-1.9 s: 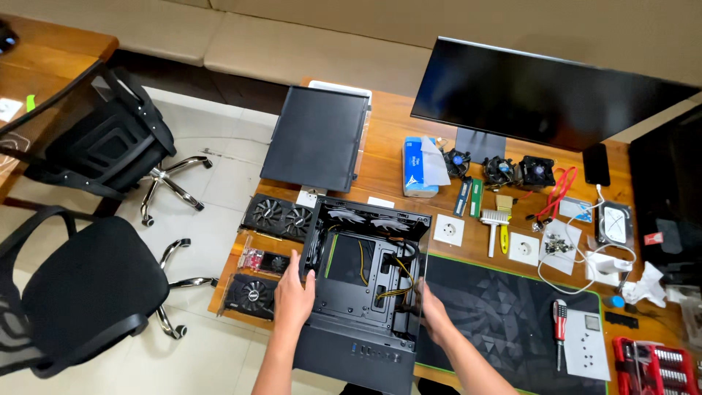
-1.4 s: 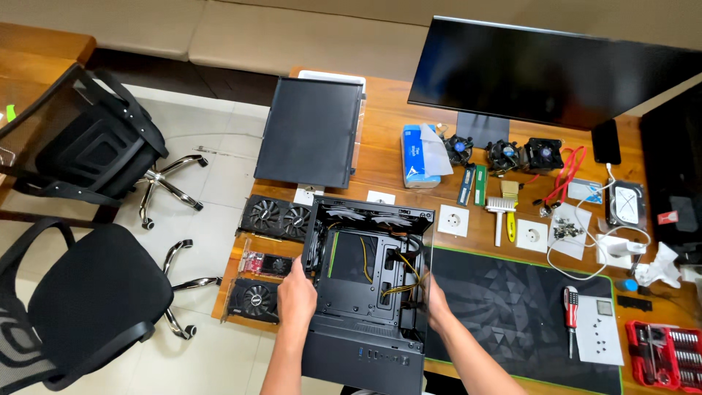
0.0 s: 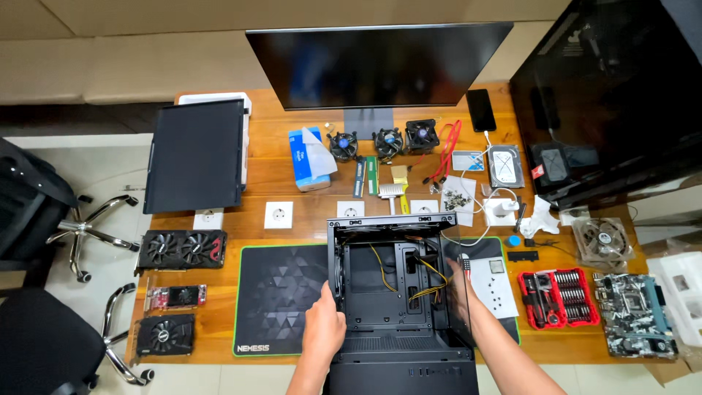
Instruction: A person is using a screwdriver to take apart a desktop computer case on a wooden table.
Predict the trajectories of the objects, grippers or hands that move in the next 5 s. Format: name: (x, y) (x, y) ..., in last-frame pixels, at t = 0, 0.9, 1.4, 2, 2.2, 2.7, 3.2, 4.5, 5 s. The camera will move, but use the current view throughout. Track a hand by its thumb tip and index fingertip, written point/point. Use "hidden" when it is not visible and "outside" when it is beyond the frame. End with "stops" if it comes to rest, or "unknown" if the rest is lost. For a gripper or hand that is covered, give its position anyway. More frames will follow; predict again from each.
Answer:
black desktop computer case: (397, 305) (396, 310) (397, 311) (390, 313) (388, 311) (388, 310) (398, 310) (343, 311) (334, 315)
left hand: (329, 315)/(324, 284) (331, 315)/(328, 285) (338, 307)/(324, 287) (291, 317)/(307, 340) (302, 331)/(310, 322) (314, 335)/(320, 328) (332, 318)/(340, 315) (304, 312)/(298, 295) (292, 330)/(286, 299)
right hand: (447, 257)/(442, 267) (442, 264)/(428, 272) (456, 283)/(446, 280) (337, 333)/(348, 316) (318, 321)/(336, 308) (325, 320)/(338, 323) (327, 320)/(327, 325) (352, 335)/(343, 311) (368, 336)/(356, 309)

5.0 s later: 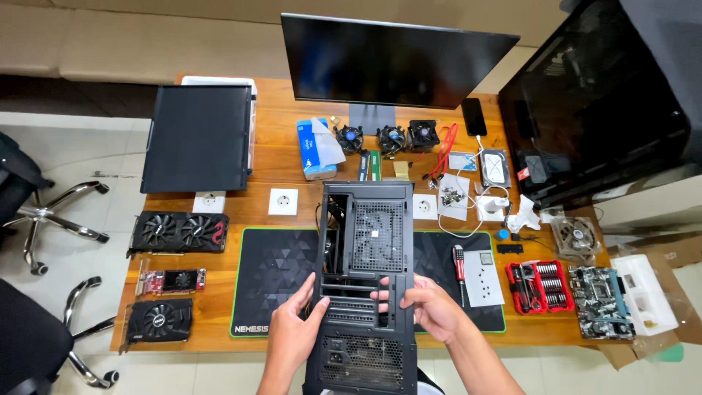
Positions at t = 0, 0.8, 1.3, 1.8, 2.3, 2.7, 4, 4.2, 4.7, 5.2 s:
black desktop computer case: (365, 287) (392, 293) (391, 295) (399, 303) (401, 308) (407, 308) (400, 310) stops
red-handled screwdriver: (460, 271) (460, 271) (460, 271) (460, 271) (455, 268) (459, 265) (421, 257) (414, 254) (405, 261) (407, 264)
left hand: (327, 301)/(315, 274) (356, 328)/(341, 294) (358, 333)/(341, 297) (385, 336)/(364, 302) (409, 347)/(388, 315) (415, 355)/(396, 325) (378, 290)/(381, 275) stops
right hand: (400, 305)/(384, 283) (425, 312)/(414, 294) (422, 305)/(417, 299) (467, 269)/(471, 264) (448, 270)/(458, 266) (455, 267)/(457, 270) (415, 268)/(425, 254) (409, 267)/(419, 255) (401, 277)/(404, 257) (405, 279)/(406, 265)

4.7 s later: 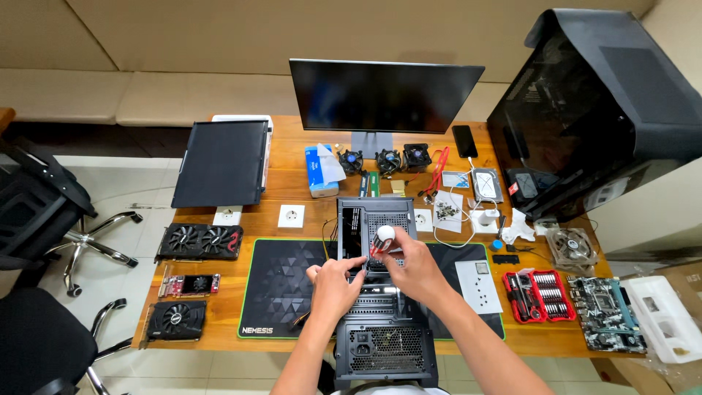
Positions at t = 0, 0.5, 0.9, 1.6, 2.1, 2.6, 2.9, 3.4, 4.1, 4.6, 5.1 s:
red-handled screwdriver: (381, 244) (382, 245) (382, 245) (374, 245) (377, 243) (378, 246) (369, 241) (369, 248) (367, 238) (363, 248) (362, 254)
left hand: (365, 275)/(368, 260) (363, 274)/(367, 260) (364, 271)/(367, 261) (375, 243)/(384, 221) (382, 240)/(385, 226) (387, 247)/(383, 233) (381, 239)/(374, 227) (374, 247)/(378, 229) (379, 244)/(364, 218) (362, 259)/(349, 231) (346, 270)/(338, 248)
right hand: (378, 257)/(380, 240) (380, 257)/(381, 245) (381, 258)/(380, 249) (375, 255)/(376, 251) (369, 253)/(376, 249) (369, 251)/(375, 253) (368, 248)/(369, 240) (360, 257)/(364, 250) (377, 254)/(368, 232) (354, 250)/(364, 247) (384, 241)/(373, 250)

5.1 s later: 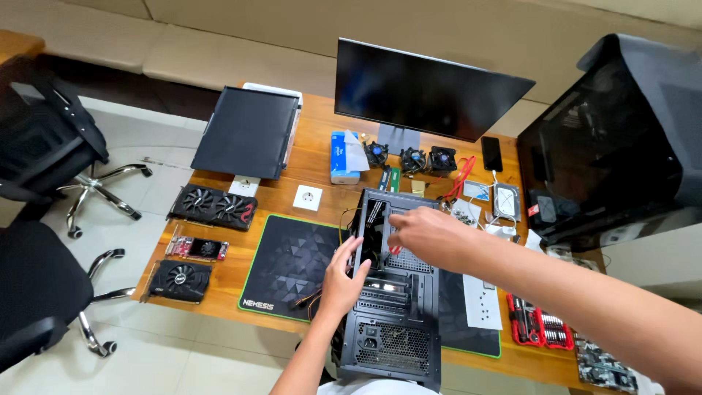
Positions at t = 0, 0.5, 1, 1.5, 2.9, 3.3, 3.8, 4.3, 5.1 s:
left hand: (369, 261)/(363, 238) (368, 263)/(377, 263) stops
right hand: (417, 239)/(402, 246) (392, 248)/(411, 250) (401, 244)/(410, 248) (396, 244)/(420, 249) (397, 252)/(412, 249) (400, 245)/(409, 247) (390, 245)/(411, 245) (401, 246)/(403, 248) (397, 251)/(413, 250)

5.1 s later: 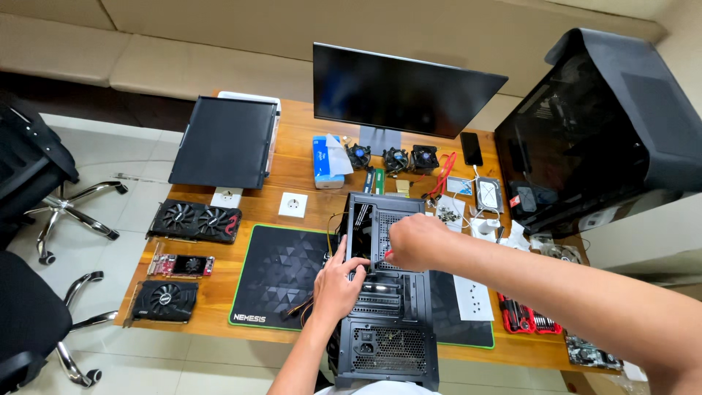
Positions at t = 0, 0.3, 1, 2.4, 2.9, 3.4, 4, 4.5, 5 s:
right hand: (389, 254)/(404, 252) (397, 250)/(399, 249) (388, 252)/(404, 254) (398, 247)/(397, 246) (381, 250)/(388, 241) (397, 253)/(376, 254) (388, 242)/(390, 228) (395, 269)/(380, 264) (379, 242)/(382, 235)

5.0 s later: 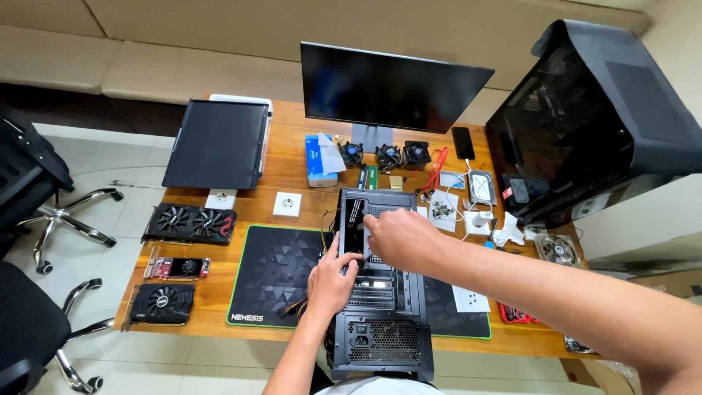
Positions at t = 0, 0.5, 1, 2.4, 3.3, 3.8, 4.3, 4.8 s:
red-handled screwdriver: (374, 245) (373, 246) (372, 246) (373, 245) (403, 236) (447, 282) (475, 295) (476, 273)
left hand: (353, 264)/(364, 260) (352, 264)/(363, 260) (352, 264)/(364, 259) (353, 264)/(363, 260) (352, 265)/(363, 260) (353, 263)/(363, 263) (356, 261)/(355, 247) (383, 282)/(368, 258)
right hand: (370, 234)/(373, 228) (382, 266)/(376, 252) (373, 245)/(371, 236) (391, 248)/(372, 246) (415, 244)/(404, 232) (453, 291)/(457, 281) (482, 303)/(486, 295) (478, 280)/(483, 273)

